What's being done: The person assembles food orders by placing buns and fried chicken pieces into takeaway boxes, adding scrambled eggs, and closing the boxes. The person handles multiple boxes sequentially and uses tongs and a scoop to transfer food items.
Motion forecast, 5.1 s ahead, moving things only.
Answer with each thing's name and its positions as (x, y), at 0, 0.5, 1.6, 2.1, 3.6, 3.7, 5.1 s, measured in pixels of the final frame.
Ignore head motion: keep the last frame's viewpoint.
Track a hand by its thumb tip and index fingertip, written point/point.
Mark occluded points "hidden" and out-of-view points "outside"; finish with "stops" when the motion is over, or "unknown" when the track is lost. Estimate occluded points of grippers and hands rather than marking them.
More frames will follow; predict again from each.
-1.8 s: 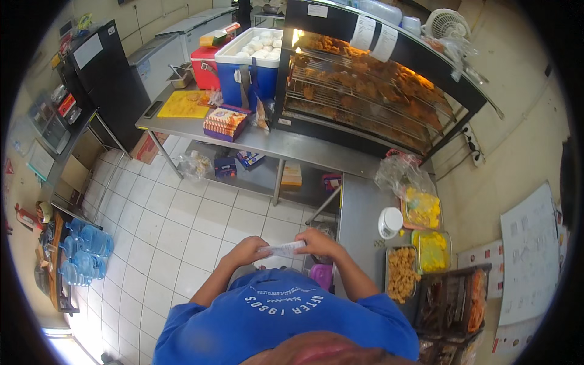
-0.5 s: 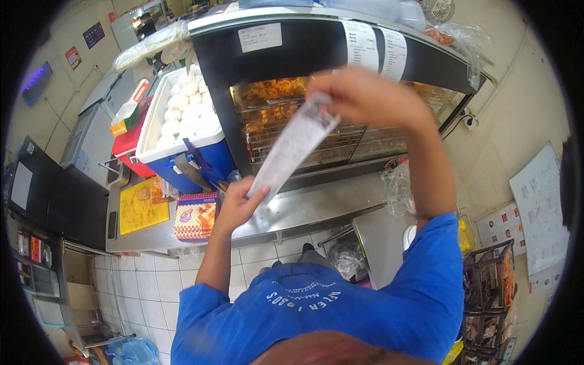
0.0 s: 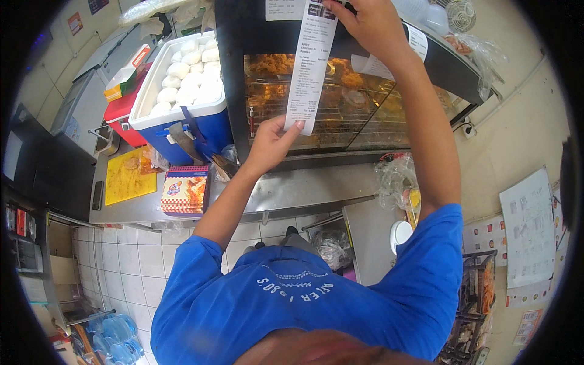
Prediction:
long white order receipt: (310, 66) (311, 58) (326, 55) (330, 38) stops
red and white takeaway box: hidden hidden hidden (410, 335) (338, 291) (333, 288) (295, 181)
left hand: (301, 123)/(306, 119) (303, 116)/(307, 114) (260, 219)/(265, 223) (296, 252)/(296, 251) (310, 289)/(307, 272) (306, 287)/(301, 269) (250, 203)/(248, 192)
right hand: outside (329, 10)/outside (325, 11)/outside (337, 260)/(346, 248) (334, 299)/(331, 291) (334, 295)/(331, 289) (316, 190)/(322, 180)

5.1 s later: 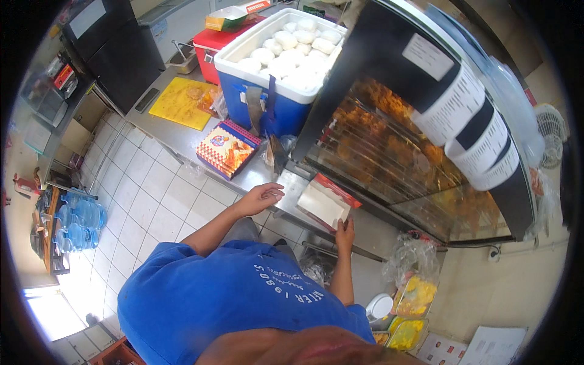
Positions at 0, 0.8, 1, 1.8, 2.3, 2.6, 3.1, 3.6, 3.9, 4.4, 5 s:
white paper-wrapped bun: hidden (300, 88) (299, 88) (276, 169) (328, 206) (318, 197) (339, 213) (337, 233) (338, 234) (310, 195) (311, 195)
left hand: (278, 198)/(282, 187) (305, 93)/(297, 80) (301, 96)/(300, 83) (269, 173)/(289, 157) (301, 212)/(302, 194) (305, 212)/(304, 201) (293, 222)/(311, 197) (292, 220)/(303, 196) (282, 213)/(280, 206) (287, 210)/(290, 193) (232, 186)/(294, 171)
right hand: (340, 221)/(349, 216) (318, 227)/(328, 225) (316, 215)/(322, 212) (273, 195)/(296, 182) (323, 206)/(339, 209) (316, 196)/(331, 196) (339, 213)/(351, 218) (337, 233)/(350, 237) (337, 232)/(350, 235) (311, 193)/(322, 196) (336, 147)/(359, 141)

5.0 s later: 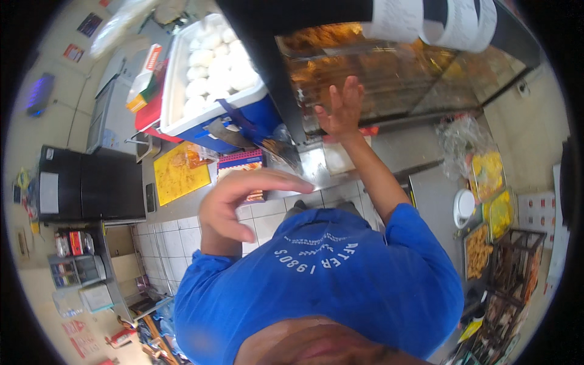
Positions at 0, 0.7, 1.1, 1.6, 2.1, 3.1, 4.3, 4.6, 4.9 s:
sliding glass door of the food warmer: (351, 80) (446, 77) (460, 94) stops
metal tongs: (135, 141) (135, 141) (135, 141) (135, 141) (144, 143) (130, 130) (350, 182) (358, 177) (291, 188)
left hand: (256, 245)/(295, 186) (233, 244)/(252, 202) (218, 168)/(223, 153) (137, 155)/(139, 151) (135, 140)/(132, 147) (120, 136)/(122, 134) (305, 231)/(308, 214) (292, 233)/(293, 214) (311, 217)/(304, 177)
right hand: (320, 108)/(334, 87) (403, 104)/(441, 101) (421, 178)/(437, 174) (402, 220)/(409, 224) (342, 241)/(347, 241) (341, 233)/(341, 233) (351, 184)/(340, 177) (361, 188)/(355, 179) (313, 199)/(309, 183)

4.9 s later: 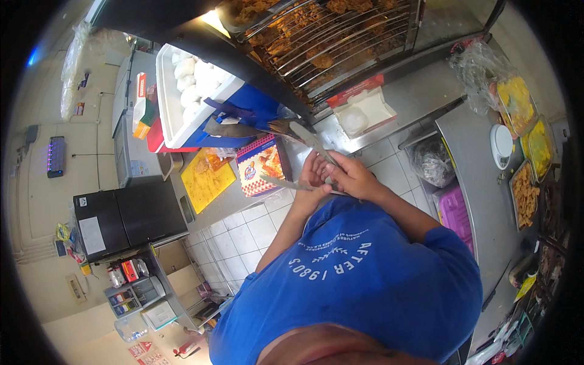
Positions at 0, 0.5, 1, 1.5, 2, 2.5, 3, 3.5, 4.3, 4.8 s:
metal tongs: (306, 162) (316, 139) (368, 48) (354, 54) (316, 52) (333, 42) (322, 42) (381, 115) (395, 120) (388, 124)
fried chicken piece: hidden hidden hidden hidden hidden hidden hidden (356, 94) (376, 111) (374, 113)
left hand: (332, 189)/(319, 148) (331, 181)/(320, 152) (313, 190)/(312, 181) (297, 194)/(295, 187) (301, 192)/(298, 185) (302, 200)/(299, 193) (302, 199)/(299, 191) (298, 203)/(295, 196) (303, 195)/(299, 188) (306, 197)/(301, 189)
right hand: (332, 169)/(325, 153) (338, 163)/(338, 135) (379, 79)/(386, 61) (368, 81)/(374, 64) (331, 63)/(337, 50) (332, 60)/(345, 42) (326, 59)/(332, 45) (406, 144)/(404, 120) (423, 139)/(414, 118) (408, 137)/(404, 122)

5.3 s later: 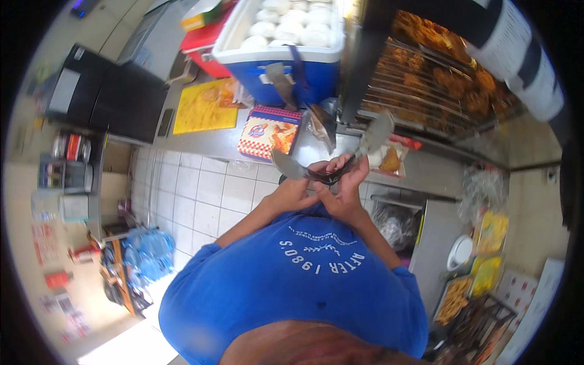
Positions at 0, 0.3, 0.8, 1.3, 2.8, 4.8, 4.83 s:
red and white takeaway box: (389, 157) (389, 157) (384, 156) (392, 158) (395, 276) (427, 307) (427, 307)
white paper-wrapped bun: (374, 159) (374, 159) (370, 155) (376, 156) (395, 262) (424, 300) (424, 300)
metal tongs: (333, 164) (312, 147) (76, 55) outside outside hidden hidden
fried chicken piece: (391, 162) (391, 162) (389, 161) (394, 162) (387, 280) (427, 314) (427, 314)
small black stamp: hidden hidden hidden hidden (431, 342) (435, 316) (437, 321)
left hand: (322, 192)/(327, 167) (285, 170)/(288, 159) (50, 112)/(46, 88) unknown
right hand: (317, 187)/(355, 151) (317, 186)/(338, 152) (398, 174)/(406, 162) (388, 195)/(394, 186) (389, 300)/(389, 298) (435, 315)/(436, 317) (438, 319)/(439, 321)

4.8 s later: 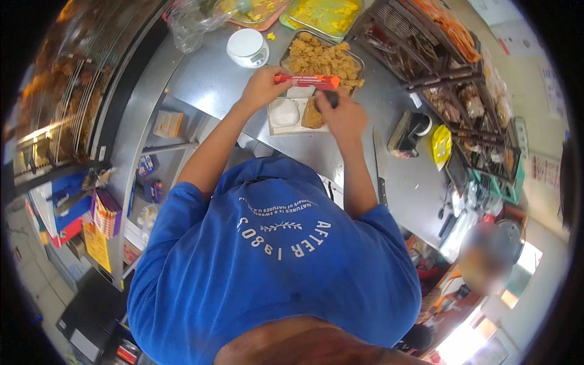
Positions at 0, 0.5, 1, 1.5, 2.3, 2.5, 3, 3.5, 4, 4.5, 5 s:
small black stamp: (330, 98) (318, 101) (308, 104) (305, 109) (368, 128) (364, 131) hidden hidden hidden hidden hidden
light green scoop: hidden hidden hidden hidden (246, 4) (246, 4) (250, 10) (255, 1) outside (243, 7) (251, 3)
left hand: (294, 82)/(286, 78) (296, 78)/(288, 74) (293, 76)/(286, 69) (295, 78)/(289, 69) (234, 168)/(221, 170) (232, 167)/(221, 170) (235, 73)/(233, 72) (227, 13)/(209, 0) (230, 3)/(228, 1) (232, 4)/(234, 2) (234, 7)/(235, 7)
right hand: (321, 96)/(336, 94) (310, 101)/(327, 98) (301, 105)/(315, 101) (298, 105)/(312, 98) (371, 124)/(385, 121) (380, 75)/(394, 68) (270, 16)/(274, 11) (266, 8)/(277, 11) (250, 4)/(257, 6) (258, 7)/(263, 9) (265, 11)/(271, 13)

